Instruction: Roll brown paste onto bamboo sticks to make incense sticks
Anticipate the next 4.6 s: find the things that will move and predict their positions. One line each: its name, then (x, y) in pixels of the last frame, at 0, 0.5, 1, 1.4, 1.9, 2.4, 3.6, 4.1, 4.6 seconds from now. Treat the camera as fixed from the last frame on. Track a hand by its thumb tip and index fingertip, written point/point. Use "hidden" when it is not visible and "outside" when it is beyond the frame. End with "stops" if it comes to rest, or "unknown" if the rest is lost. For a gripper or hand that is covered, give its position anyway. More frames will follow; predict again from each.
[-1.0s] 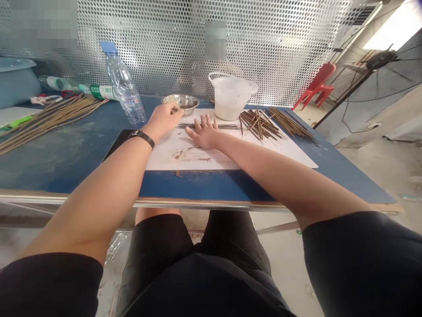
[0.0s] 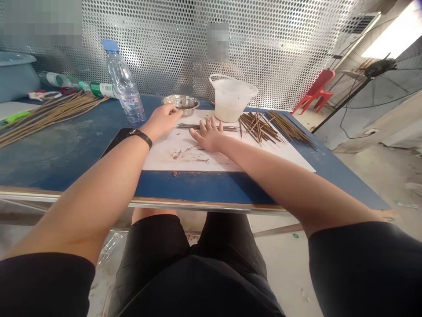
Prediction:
thin bamboo stick coated with brown paste: (204, 151) (216, 159) (216, 159) (218, 160) (225, 159) (231, 153) (232, 156) (233, 157) (236, 158)
left hand: (181, 113)/(175, 119) (183, 114)/(177, 120) (184, 114)/(178, 120) (185, 115)/(179, 121) (186, 115)/(179, 123) (186, 118)/(178, 124) (188, 121)/(181, 126) stops
right hand: (188, 130)/(201, 121) (191, 142)/(204, 129) (194, 137)/(206, 128) (198, 142)/(207, 130) (195, 171)/(210, 151) (197, 152)/(205, 142) (197, 163)/(207, 147) (201, 160)/(211, 147) (207, 167)/(214, 150)

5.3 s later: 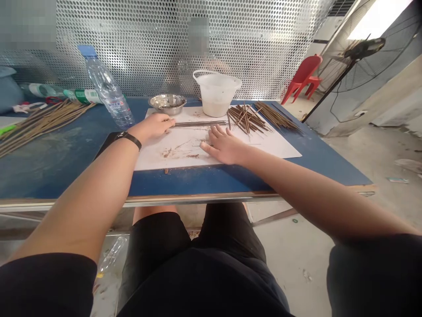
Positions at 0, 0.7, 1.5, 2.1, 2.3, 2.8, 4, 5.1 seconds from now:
thin bamboo stick coated with brown paste: (223, 151) (232, 154) (232, 155) (222, 148) (232, 153) (227, 151) (226, 143) (224, 144)
right hand: (197, 145)/(207, 133) (198, 171)/(210, 149) (201, 168)/(212, 148) (196, 134)/(207, 124) (200, 149)/(210, 136) (199, 140)/(211, 129) (199, 137)/(203, 128) (196, 129)/(206, 121)

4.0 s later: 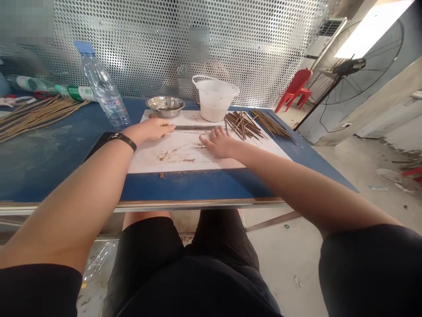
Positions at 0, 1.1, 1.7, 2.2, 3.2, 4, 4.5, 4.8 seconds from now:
thin bamboo stick coated with brown paste: (223, 148) (221, 149) (228, 157) (222, 148) (227, 149) (230, 152) (236, 161) (235, 158)
right hand: (196, 141)/(200, 132) (194, 132)/(203, 125) (196, 147)/(209, 135) (196, 131)/(208, 121) (199, 150)/(209, 138) (204, 145)/(212, 134) (214, 178)/(217, 152) (211, 169)/(217, 148)

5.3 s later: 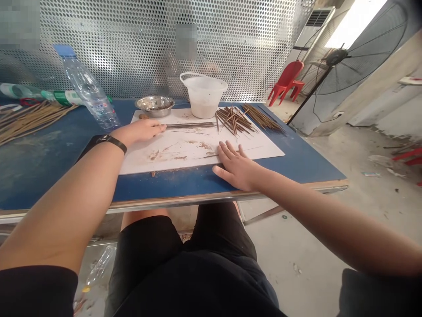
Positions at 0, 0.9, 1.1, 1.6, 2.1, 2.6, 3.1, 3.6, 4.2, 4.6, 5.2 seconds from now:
thin bamboo stick coated with brown paste: (228, 155) (226, 152) (226, 152) (223, 153) (187, 156) (181, 157) (182, 155) (189, 160) (187, 152) (196, 155) (192, 158)
right hand: (209, 168)/(215, 146) (250, 153)/(247, 156) (250, 154)/(249, 158) (247, 154)/(248, 159) (215, 147)/(213, 152) (143, 158)/(161, 141) (149, 158)/(169, 140) (156, 163)/(172, 143) (157, 143)/(173, 130) (163, 160)/(177, 143) (169, 168)/(184, 146)

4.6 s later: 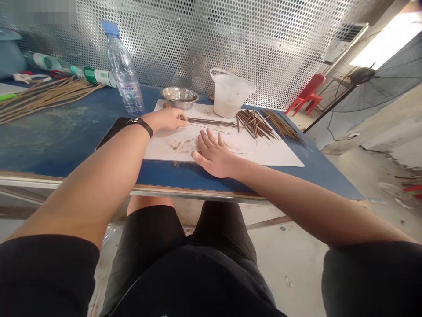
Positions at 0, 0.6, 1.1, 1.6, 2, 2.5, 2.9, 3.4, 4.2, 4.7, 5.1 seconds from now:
right hand: (187, 151)/(196, 137) (191, 160)/(203, 141) (189, 138)/(203, 129) (191, 158)/(201, 142) (189, 151)/(202, 137) (194, 167)/(207, 147) (184, 146)/(198, 134) (190, 165)/(202, 147) (198, 164)/(208, 146) (198, 149)/(208, 137) (189, 154)/(202, 139)

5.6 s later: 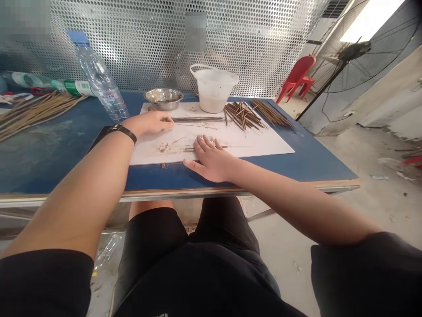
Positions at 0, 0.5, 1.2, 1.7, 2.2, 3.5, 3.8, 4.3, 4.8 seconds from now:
thin bamboo stick coated with brown paste: (211, 148) (210, 151) (212, 149) (216, 145) (215, 151) (215, 146) (217, 151) (217, 145) (221, 149)
right hand: (180, 159)/(194, 142) (185, 170)/(196, 150) (188, 165)/(201, 145) (184, 149)/(196, 137) (188, 164)/(201, 147) (191, 154)/(203, 138) (193, 167)/(204, 145) (187, 152)/(197, 137) (191, 159)/(201, 143)

